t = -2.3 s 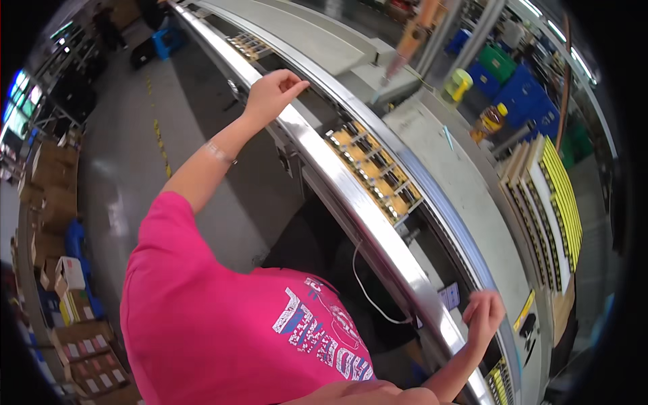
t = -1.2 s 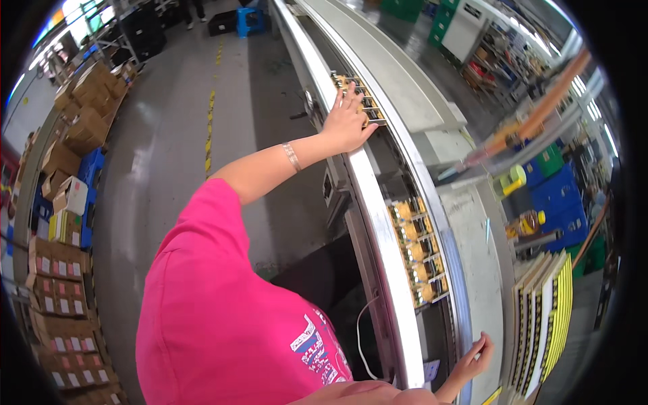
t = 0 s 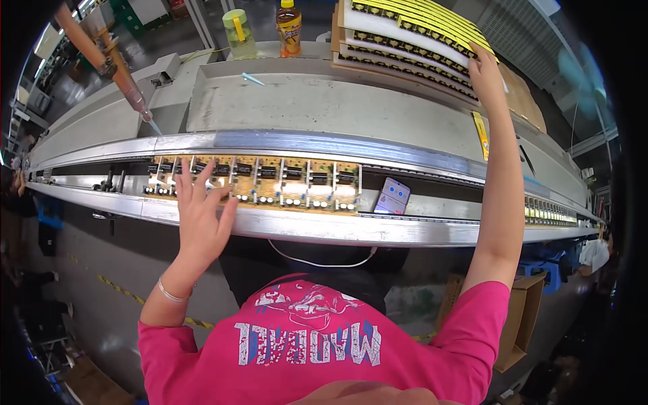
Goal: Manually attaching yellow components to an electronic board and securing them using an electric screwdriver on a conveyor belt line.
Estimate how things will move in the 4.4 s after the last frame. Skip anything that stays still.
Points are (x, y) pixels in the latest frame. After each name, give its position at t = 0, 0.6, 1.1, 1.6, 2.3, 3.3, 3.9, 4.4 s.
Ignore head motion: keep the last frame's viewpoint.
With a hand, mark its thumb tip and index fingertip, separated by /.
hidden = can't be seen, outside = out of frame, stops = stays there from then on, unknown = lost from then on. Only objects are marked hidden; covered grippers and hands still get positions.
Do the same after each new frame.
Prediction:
tan circuit board panel: (184, 178) (247, 164) stops
yellow transformer: hidden (425, 127) (381, 182) (379, 181) (386, 182) (412, 189) stops
yellow transformer: hidden hidden hidden hidden (364, 179) (391, 185) stops
yellow transformer: hidden hidden hidden hidden hidden hidden (472, 50) (359, 185)
left hand: (234, 200)/(228, 193) (363, 71)/(351, 42) unknown
right hand: (467, 56)/(471, 44) (426, 140)/(427, 121) (384, 198)/(382, 179) (385, 197)/(379, 180) (388, 195)/(383, 181) (470, 84)/(477, 63) (467, 61)/(475, 50) (368, 195)/(366, 179)

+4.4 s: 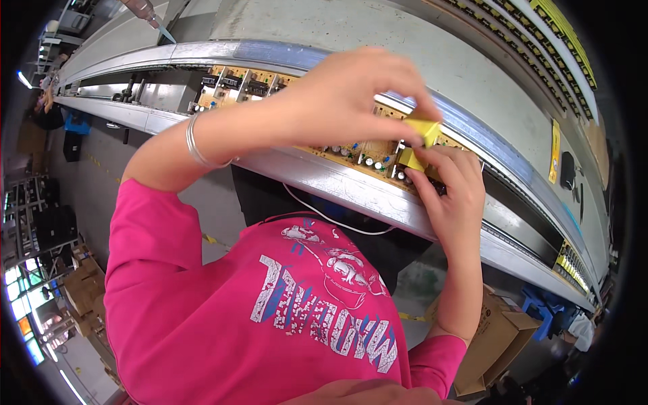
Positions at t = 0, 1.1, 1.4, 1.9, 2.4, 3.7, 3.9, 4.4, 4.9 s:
yellow transformer: (411, 159) (450, 177) stops
yellow transformer: (423, 132) (400, 143) (415, 161) stops
yellow transformer: hidden hidden hidden hidden (366, 136) (384, 143) (394, 152) stops
yellow transformer: hidden hidden hidden hidden (473, 46) (362, 138) (366, 139) (387, 164) (387, 164)
left hand: (414, 136)/(430, 115) (399, 143)/(405, 128) (530, 44)/(532, 20) (541, 10)/(541, 7) (477, 60)/(483, 42) (355, 142)/(353, 133) (352, 147)/(356, 138) outside outside
right hand: (416, 172)/(419, 151) (463, 159)/(464, 125) (554, 49)/(562, 35) unknown

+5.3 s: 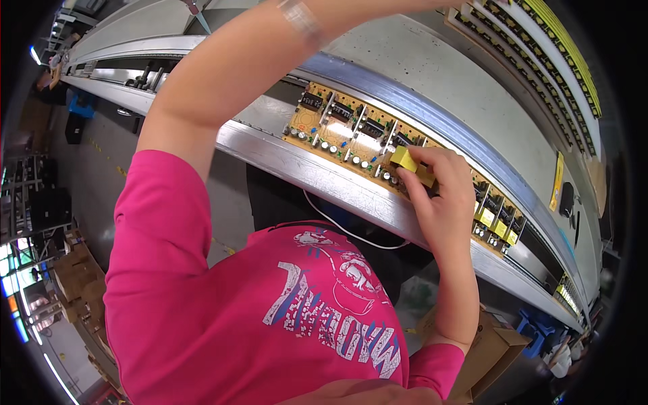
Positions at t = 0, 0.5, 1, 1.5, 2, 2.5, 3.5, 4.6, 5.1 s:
tan circuit board panel: (486, 214) (486, 214) (486, 214) (486, 214) (486, 214) (486, 214) (486, 214) (500, 225) (484, 209)
yellow transformer: (404, 158) (405, 158) (404, 161) (191, 81) stops
yellow transformer: hidden (381, 140) (377, 147) (282, 106) (177, 78) stops
yellow transformer: hidden hidden hidden hidden hidden (578, 117) (386, 148) (166, 76) (166, 76)
yellow transformer: hidden hidden hidden hidden hidden hidden (365, 140) (155, 74) (155, 74)
copper dispenser tool with blue tip: (192, 7) (192, 7) (192, 7) (192, 7) (192, 7) (192, 7) (192, 7) (192, 7) (207, 3)
left hand: (501, 1)/outside (371, 148)/(380, 133) (375, 159)/(378, 147) (386, 151)/(390, 145) (524, 9)/outside outside (336, 146)/(342, 132) (220, 20)/outside outside
right hand: (411, 171)/(418, 151) (409, 173)/(411, 155) (416, 178)/(417, 161) (465, 172)/(475, 140) (593, 121)/(597, 111) (566, 126)/(579, 113) (375, 162)/(378, 146) (540, 233)/(532, 244) (525, 219)/(514, 242)

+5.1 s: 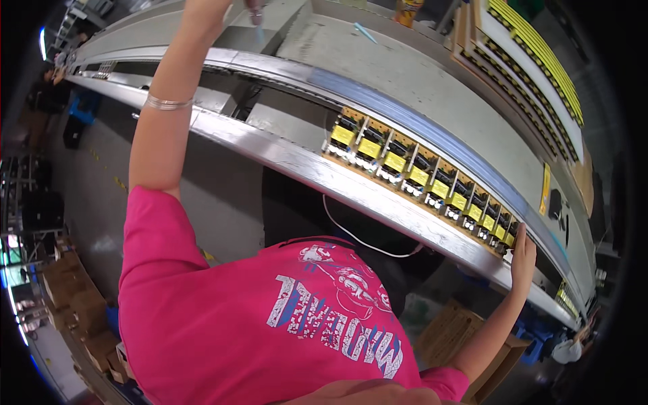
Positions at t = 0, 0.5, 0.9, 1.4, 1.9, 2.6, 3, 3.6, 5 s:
tan circuit board panel: (486, 220) (379, 148) (310, 138) (280, 133) (336, 130) stops
tan circuit board panel: (393, 160) (261, 99) (173, 96) (166, 106) (233, 92) stops
copper dispenser tool with blue tip: (253, 10) (294, 30) outside (397, 1) (364, 39) (361, 48) (345, 67) (353, 52) (334, 32)
left hand: outside outside outside (413, 36)/(398, 35) (396, 48)/(395, 42) (394, 46)/(391, 44) (361, 17)/(360, 20) (381, 47)/(376, 46) (340, 13)/(344, 20)
right hand: (522, 224)/(513, 248) (452, 161)/(447, 190) (385, 137)/(387, 163) (384, 155)/(376, 169) (398, 136)/(387, 141) (419, 116)/(410, 113) (426, 114)/(419, 107) (428, 117)/(422, 109) (435, 110)/(429, 102)

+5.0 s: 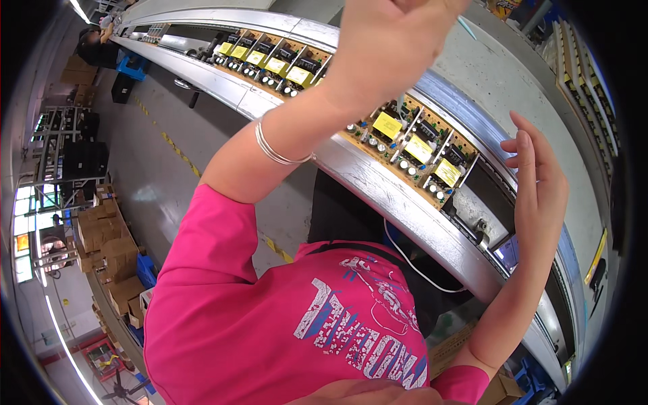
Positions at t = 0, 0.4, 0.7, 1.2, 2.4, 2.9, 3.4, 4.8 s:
copper dispenser tool with blue tip: (405, 5) (381, 8) (391, 8) (395, 1) (383, 1) outside outside outside
left hand: outside outside outside (446, 3)/(435, 6) outside outside/(398, 3) outside outside
right hand: (519, 135)/(512, 121) (516, 137)/(509, 123) (520, 137)/(512, 123) (526, 140)/(513, 136) (530, 138)/(514, 132) unknown

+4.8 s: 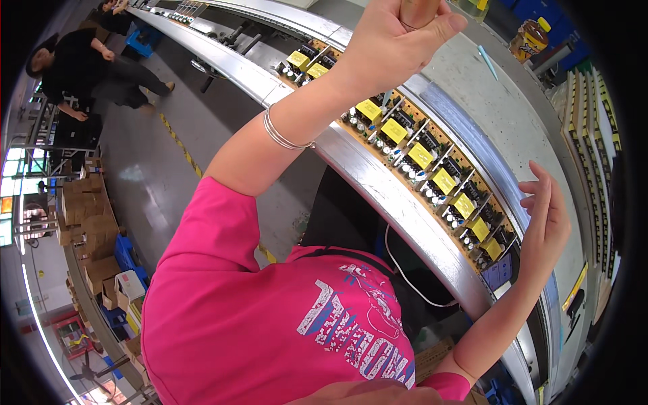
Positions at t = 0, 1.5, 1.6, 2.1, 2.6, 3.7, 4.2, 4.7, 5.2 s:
copper dispenser tool with blue tip: (418, 13) (414, 13) (396, 3) (497, 1) outside outside outside outside outside
long yellow sachet: (575, 288) (575, 288) (575, 288) (575, 288) (566, 279) (551, 155) (545, 158) (531, 138) (531, 138)
left hand: (460, 24)/(452, 27) (400, 28)/(404, 7) (419, 32)/(426, 12) (518, 38)/(510, 27) (518, 31)/(513, 25) (511, 20)/(506, 12) (516, 23)/(508, 13) (498, 14)/(486, 1) (500, 10)/outside
right hand: (542, 177)/(529, 165) (540, 186)/(529, 172) (533, 179)/(524, 168) (539, 180)/(532, 179) (570, 282)/(569, 289) (541, 177)/(539, 166) (541, 180)/(538, 171) (542, 191)/(546, 172) (538, 178)/(536, 160)

